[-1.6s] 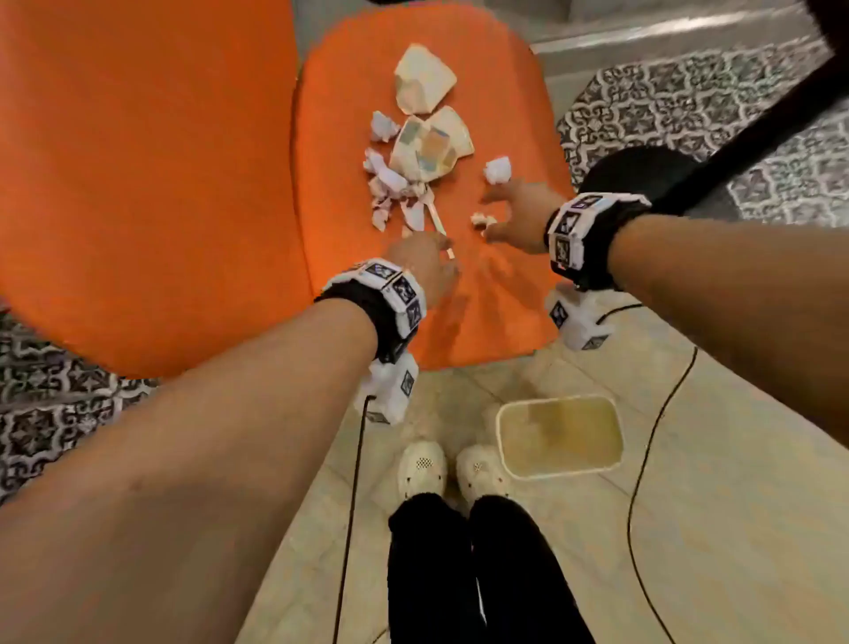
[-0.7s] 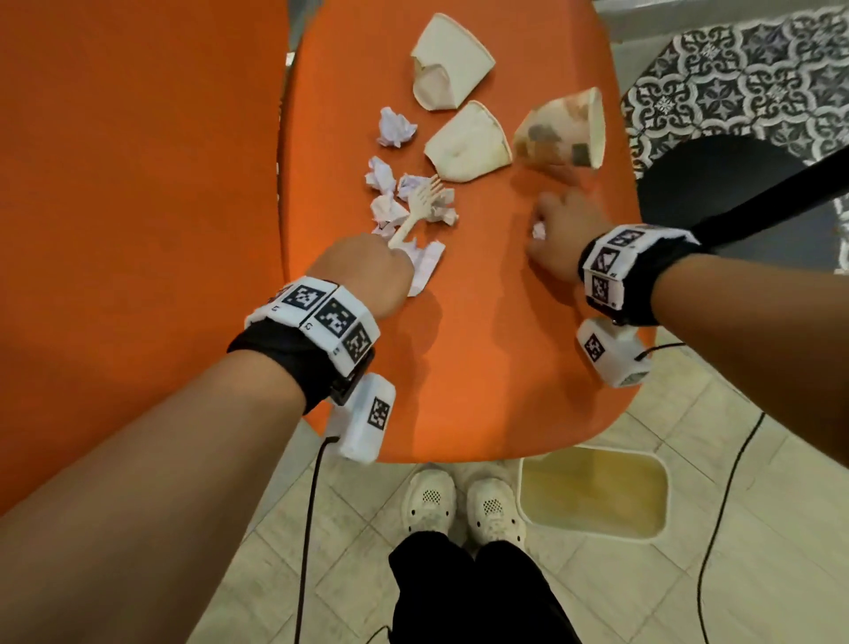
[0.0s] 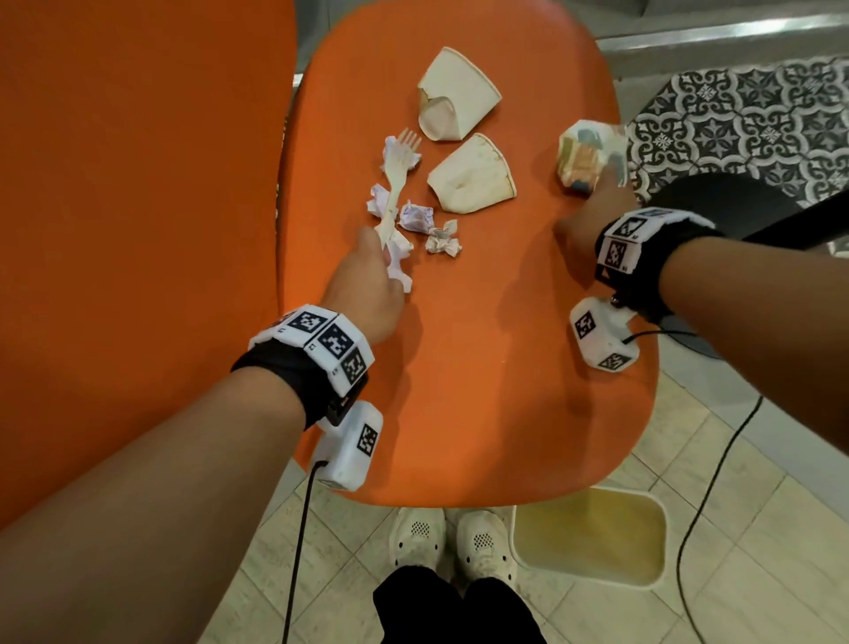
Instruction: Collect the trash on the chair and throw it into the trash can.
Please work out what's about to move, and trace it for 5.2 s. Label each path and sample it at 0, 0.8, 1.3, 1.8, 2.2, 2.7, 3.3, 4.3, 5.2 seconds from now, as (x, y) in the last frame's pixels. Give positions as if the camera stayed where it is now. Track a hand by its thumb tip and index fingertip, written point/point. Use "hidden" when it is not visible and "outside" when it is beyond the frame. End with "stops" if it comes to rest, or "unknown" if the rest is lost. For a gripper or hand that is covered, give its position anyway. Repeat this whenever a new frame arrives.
patterned crushed paper cup: (589, 157) (508, 280) (441, 262) (472, 263) (750, 523) (612, 541) (642, 579) stops
flattened white paper cup: (472, 175) (472, 175) (472, 175) (472, 175) (472, 175) (472, 175) (472, 175) (458, 192) (513, 189)
crushed white paper cup: (456, 94) (456, 94) (456, 94) (456, 94) (456, 94) (456, 94) (456, 94) (456, 94) (469, 133)
white plastic fork: (395, 186) (399, 208) (376, 188) (426, 156) (726, 391) hidden hidden hidden hidden
crumpled white paper pieces: (399, 263) (402, 265) (374, 212) (416, 214) (720, 505) (578, 545) (621, 587) stops
lilac crumpled paper ball: (397, 151) (397, 151) (397, 151) (397, 151) (397, 151) (397, 151) (397, 151) (412, 167) (542, 303)
crumpled beige paper wad: (443, 239) (443, 239) (443, 239) (443, 239) (443, 239) (443, 239) (443, 239) (465, 218) (527, 206)
left hand: (388, 267)/(382, 249) (412, 252)/(381, 225) (374, 228)/(361, 225) (422, 196)/(411, 196) (685, 455)/(667, 459) (580, 547)/(552, 523) (656, 509)/(643, 495) (395, 202)/(421, 158) (487, 166)/(470, 124)
right hand: (564, 230)/(603, 177) (501, 291)/(492, 241) (434, 265)/(413, 211) (467, 262)/(472, 237) (692, 504)/(702, 458) (603, 536)/(615, 500) (683, 510)/(675, 508) (461, 229)/(429, 185) (521, 223)/(522, 175)

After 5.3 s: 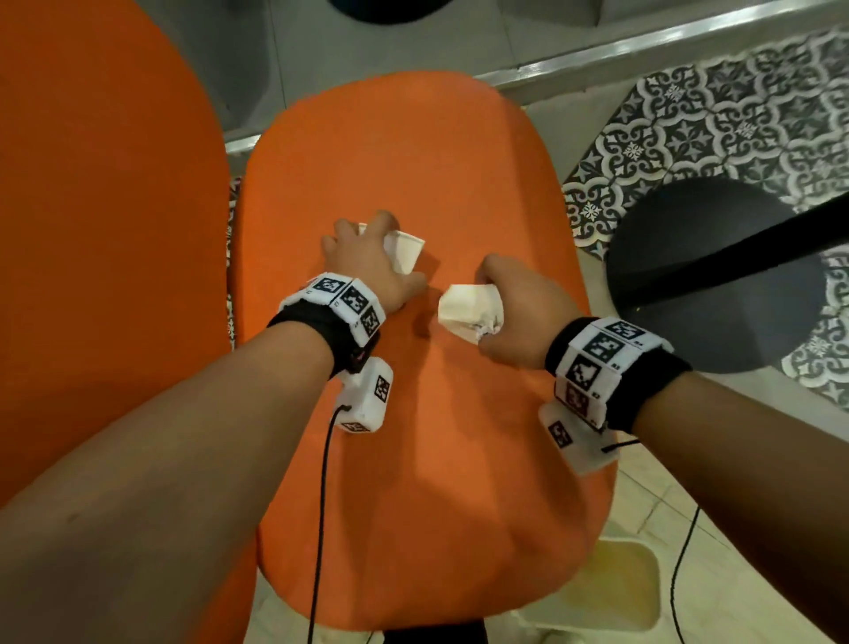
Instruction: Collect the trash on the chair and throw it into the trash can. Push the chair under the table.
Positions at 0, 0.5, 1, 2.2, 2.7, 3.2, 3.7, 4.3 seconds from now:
orange chair: (418, 359) (418, 359) (418, 359) (418, 359) (418, 359) (418, 359) (418, 359) (364, 200)
flattened white paper cup: (470, 309) (682, 598) (598, 589) hidden hidden hidden hidden hidden
crushed white paper cup: (401, 250) (645, 620) (577, 587) hidden hidden hidden hidden hidden
lilac crumpled paper ball: (496, 451) (615, 598) hidden hidden hidden hidden hidden hidden
crumpled beige paper wad: (483, 328) (689, 623) hidden hidden hidden hidden hidden hidden
left hand: (425, 278)/(396, 233) outside/(636, 590) (584, 619)/(567, 551) unknown
right hand: (480, 344)/(480, 292) outside/(690, 589) (599, 611)/(602, 548) unknown

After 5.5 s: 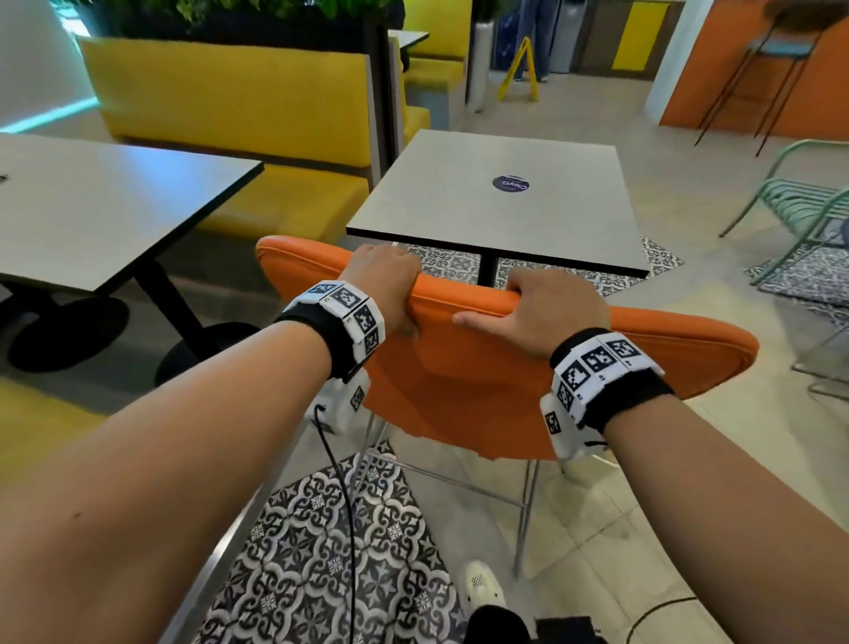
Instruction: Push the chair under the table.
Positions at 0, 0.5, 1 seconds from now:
orange chair: (478, 359) (486, 307) (490, 277)
left hand: (420, 338)/(408, 288) (461, 253)/(449, 215) (469, 217)/(459, 182)
right hand: (458, 318)/(516, 309) (492, 226)/(531, 222) (498, 187)/(531, 187)

